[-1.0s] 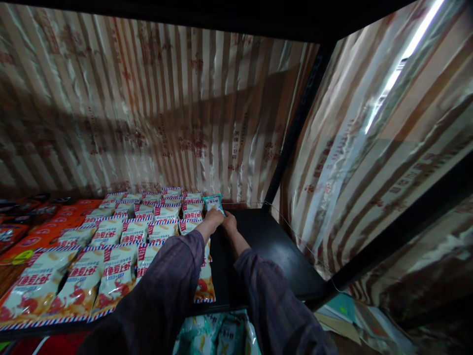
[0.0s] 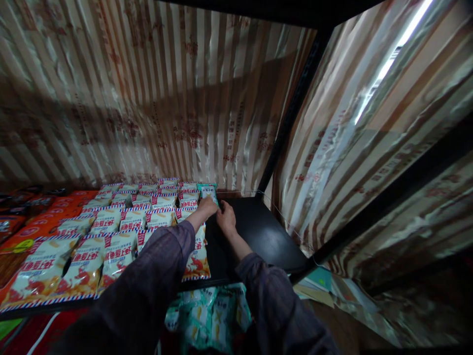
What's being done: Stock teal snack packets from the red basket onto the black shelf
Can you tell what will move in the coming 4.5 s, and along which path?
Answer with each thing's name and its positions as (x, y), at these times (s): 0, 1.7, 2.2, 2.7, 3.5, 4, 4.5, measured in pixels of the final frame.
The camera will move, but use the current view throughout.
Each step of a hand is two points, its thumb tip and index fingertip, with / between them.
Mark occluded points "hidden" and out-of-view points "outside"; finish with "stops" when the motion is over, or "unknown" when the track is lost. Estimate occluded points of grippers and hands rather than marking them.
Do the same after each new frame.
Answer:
teal snack packet: (208, 194) (203, 205) stops
teal snack packet: hidden (195, 299) (195, 320) (194, 352) (186, 346) outside outside
right hand: (219, 208)/(221, 200) (204, 301)/(201, 290) unknown

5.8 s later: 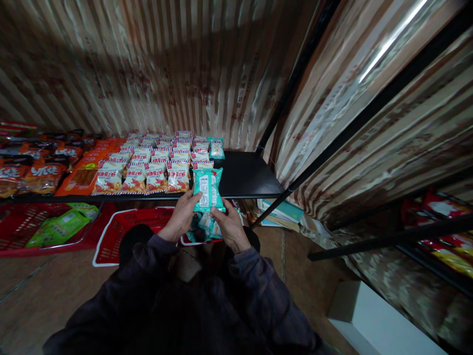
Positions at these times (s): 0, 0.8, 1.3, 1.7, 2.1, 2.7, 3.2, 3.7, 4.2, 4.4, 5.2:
teal snack packet: (208, 190) (207, 195) (211, 192) (209, 188) (205, 195) (199, 199) (201, 201) (206, 211) (208, 213) (211, 208) (205, 191)
left hand: (205, 193)/(204, 190) (204, 187)/(201, 185) (200, 189)/(196, 182) (200, 191)/(203, 188) (188, 181)/(199, 185) (185, 180)/(197, 183) (194, 185)/(201, 186) (208, 199)/(209, 194) (209, 204)/(211, 197) (210, 207)/(211, 198) (202, 186)/(204, 187)
right hand: (211, 208)/(214, 198) (212, 215)/(215, 202) (219, 216)/(219, 198) (221, 222)/(212, 198) (209, 225)/(200, 207) (215, 212)/(219, 200) (213, 218)/(216, 208) (219, 192)/(217, 189) (222, 191)/(219, 194) (225, 186)/(222, 190) (218, 202)/(219, 200)

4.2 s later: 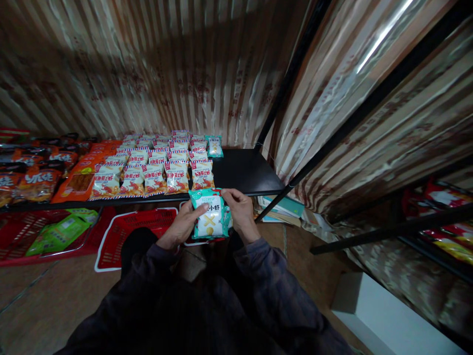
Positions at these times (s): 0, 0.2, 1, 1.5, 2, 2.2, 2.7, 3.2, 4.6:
teal snack packet: (209, 214) (212, 209) (204, 192) (225, 183) (234, 157) (232, 154) (226, 149) (221, 150) (218, 150)
left hand: (210, 205)/(211, 197) (211, 209)/(212, 199) (201, 187)/(203, 187) (230, 180)/(226, 174) (236, 152)/(233, 154) (232, 149)/(229, 150) (232, 153)/(226, 145) (227, 152)/(224, 149) unknown
right hand: (222, 191)/(220, 194) (226, 186)/(222, 190) (218, 203)/(219, 200) (233, 191)/(238, 179) (239, 162)/(243, 154) (238, 157)/(242, 150) (231, 153)/(235, 145) (225, 155)/(228, 146) (226, 158)/(224, 151)

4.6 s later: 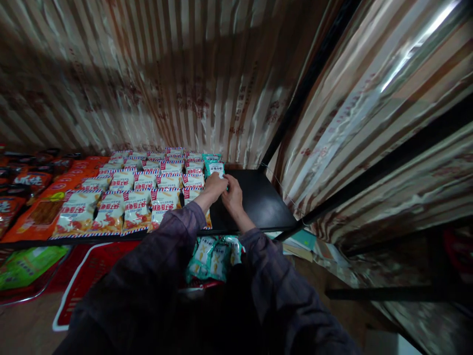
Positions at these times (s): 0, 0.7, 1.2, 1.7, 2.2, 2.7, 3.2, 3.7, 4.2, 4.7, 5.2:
teal snack packet: hidden (222, 250) (223, 251) (218, 270) (191, 279) (182, 279) (193, 274) (206, 256) (197, 240) (187, 232) (185, 236)
right hand: (224, 186)/(222, 177) (218, 261)/(217, 251) (218, 263)/(222, 256) (222, 272)/(226, 260) (199, 283)/(205, 261) (197, 256)/(200, 251) (208, 240)/(210, 241) (223, 225)/(226, 227) (222, 227)/(218, 226) (203, 264)/(207, 248) (202, 265)/(204, 251)

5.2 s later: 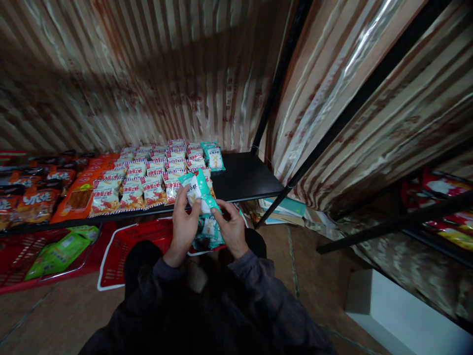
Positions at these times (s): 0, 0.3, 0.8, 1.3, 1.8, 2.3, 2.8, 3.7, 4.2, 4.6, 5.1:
teal snack packet: (199, 192) (203, 192) (201, 200) (202, 213) (209, 214) (210, 213) (201, 203) (209, 200) (216, 194) (223, 195) (230, 197)
left hand: (202, 200)/(190, 185) (204, 195)/(195, 183) (196, 189)/(194, 192) (194, 195)/(197, 194) (206, 206)/(208, 197) (207, 211)/(209, 205) (198, 201)/(200, 197) (213, 210)/(204, 199) (218, 212)/(213, 199) (218, 213)/(216, 201) (226, 211)/(219, 205)
right hand: (213, 209)/(213, 203) (213, 215)/(209, 206) (201, 231)/(191, 225) (222, 196)/(218, 189) (219, 193)/(218, 196) (218, 190)/(216, 192) (210, 210)/(209, 201) (221, 208)/(222, 195) (221, 208)/(222, 193) (225, 206)/(230, 193) (238, 205)/(235, 197)

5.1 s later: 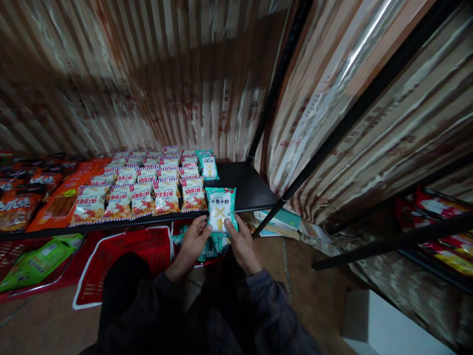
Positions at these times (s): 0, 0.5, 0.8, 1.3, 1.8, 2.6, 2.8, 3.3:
teal snack packet: (220, 210) (231, 194) (225, 174) (216, 171) (214, 171) stops
left hand: (215, 226)/(208, 218) (226, 209)/(221, 199) (225, 192)/(215, 180) (219, 186)/(210, 178) stops
right hand: (227, 220)/(226, 210) (237, 202)/(238, 195) (230, 181)/(232, 175) (222, 177)/(223, 171) (219, 179)/(219, 175) (216, 173)/(218, 169) (215, 171)/(215, 168) unknown

